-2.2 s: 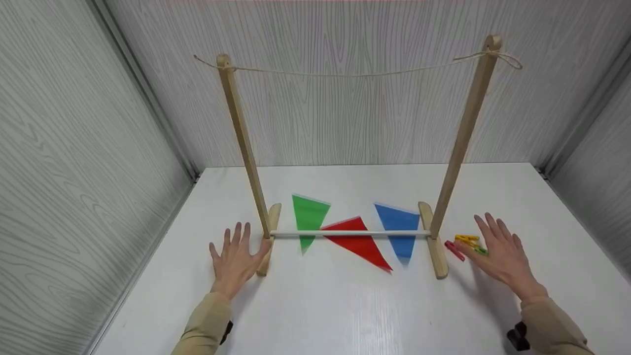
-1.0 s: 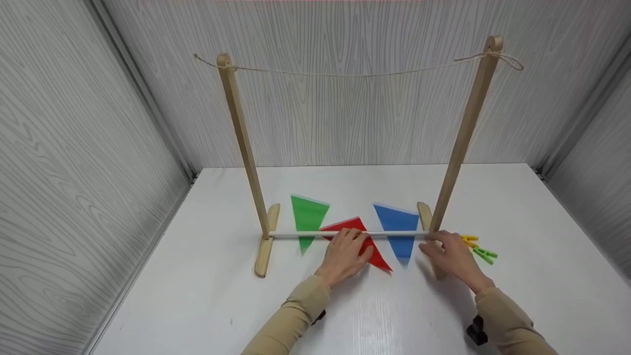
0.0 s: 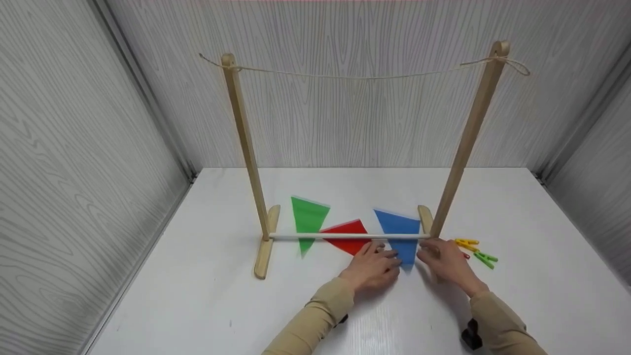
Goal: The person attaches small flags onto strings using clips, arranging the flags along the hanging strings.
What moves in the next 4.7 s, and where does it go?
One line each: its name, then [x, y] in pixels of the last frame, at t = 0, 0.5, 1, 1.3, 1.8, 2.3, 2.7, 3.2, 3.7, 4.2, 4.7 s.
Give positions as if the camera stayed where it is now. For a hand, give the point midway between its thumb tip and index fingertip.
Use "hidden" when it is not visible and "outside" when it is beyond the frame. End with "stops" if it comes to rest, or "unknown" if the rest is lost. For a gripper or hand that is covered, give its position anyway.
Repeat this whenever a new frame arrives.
blue triangular flag: [399, 231] [404, 244] [405, 246] [406, 250] [410, 259] [413, 265] [414, 266] [418, 252] [421, 248] [416, 249] [413, 249]
left hand: [396, 261] [396, 261] [387, 254] [388, 255] [389, 256] [387, 256] [386, 246] [389, 243] [395, 247] [384, 234] [381, 231]
right hand: [414, 244] [413, 247] [410, 256] [411, 259] [413, 258] [426, 258] [424, 248] [422, 237] [424, 234] [426, 233] [427, 222]

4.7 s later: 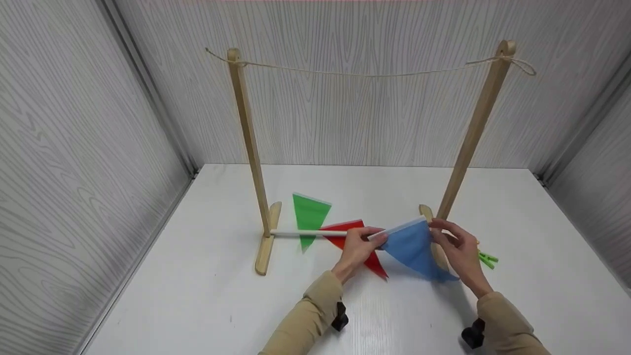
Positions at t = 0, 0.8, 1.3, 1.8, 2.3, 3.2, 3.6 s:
blue triangular flag: [414, 248] [400, 240] [395, 240] [396, 241] [395, 240] [395, 219] [395, 205]
red clothespin: [463, 255] [463, 255] [463, 255] [455, 253] [455, 249] [471, 214] [488, 186]
left hand: [382, 229] [368, 223] [363, 220] [364, 221] [364, 221] [363, 203] [361, 189]
right hand: [428, 221] [460, 230] [456, 249] [455, 252] [456, 248] [470, 200] [493, 169]

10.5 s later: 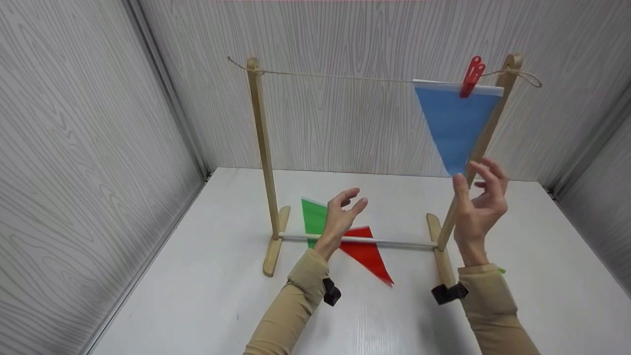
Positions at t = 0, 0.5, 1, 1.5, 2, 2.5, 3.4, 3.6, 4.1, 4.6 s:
left hand: [360, 190] [340, 220] [339, 235] [341, 242] [345, 247] [339, 246] stops
right hand: [459, 166] [412, 215] [384, 241] [381, 246] [377, 253] [377, 257] [379, 257] [379, 256] [380, 255] [381, 252]

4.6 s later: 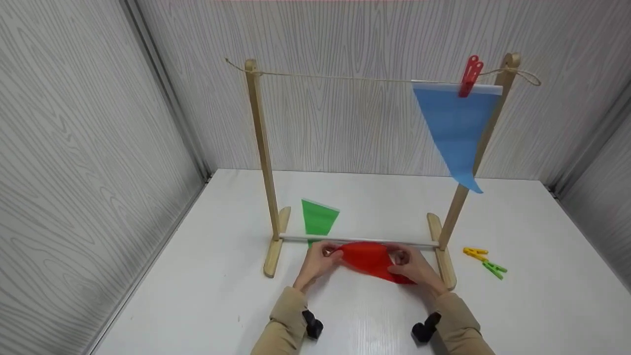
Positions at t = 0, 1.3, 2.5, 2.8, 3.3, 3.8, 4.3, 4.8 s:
right hand: [381, 252] [377, 237] [451, 234] [492, 247] [494, 260] stops

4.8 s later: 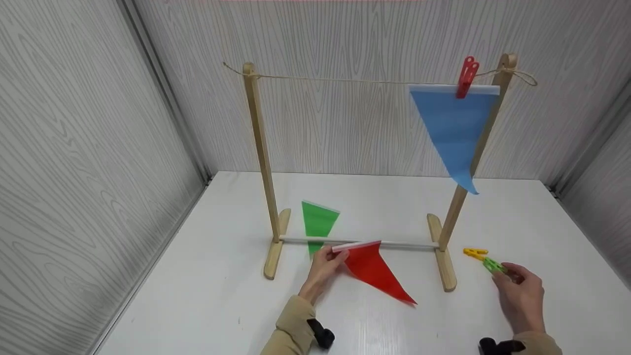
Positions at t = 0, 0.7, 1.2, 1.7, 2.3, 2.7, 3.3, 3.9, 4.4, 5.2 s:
red triangular flag: [372, 266] [372, 266] [372, 267] [372, 266] [371, 264] [367, 256] [351, 233] [349, 210] [356, 182] [360, 158]
green clothespin: [494, 266] [488, 256] [486, 252] [480, 244] [469, 228] [464, 219] [461, 200] [454, 182] [442, 157] [424, 107]
left hand: [344, 245] [344, 244] [344, 245] [344, 245] [345, 242] [344, 238] [336, 216] [334, 196] [337, 168] [335, 136]
right hand: [495, 264] [494, 252] [488, 244] [486, 237] [475, 225] [472, 216] [469, 194] [464, 177] [453, 149] [431, 98]

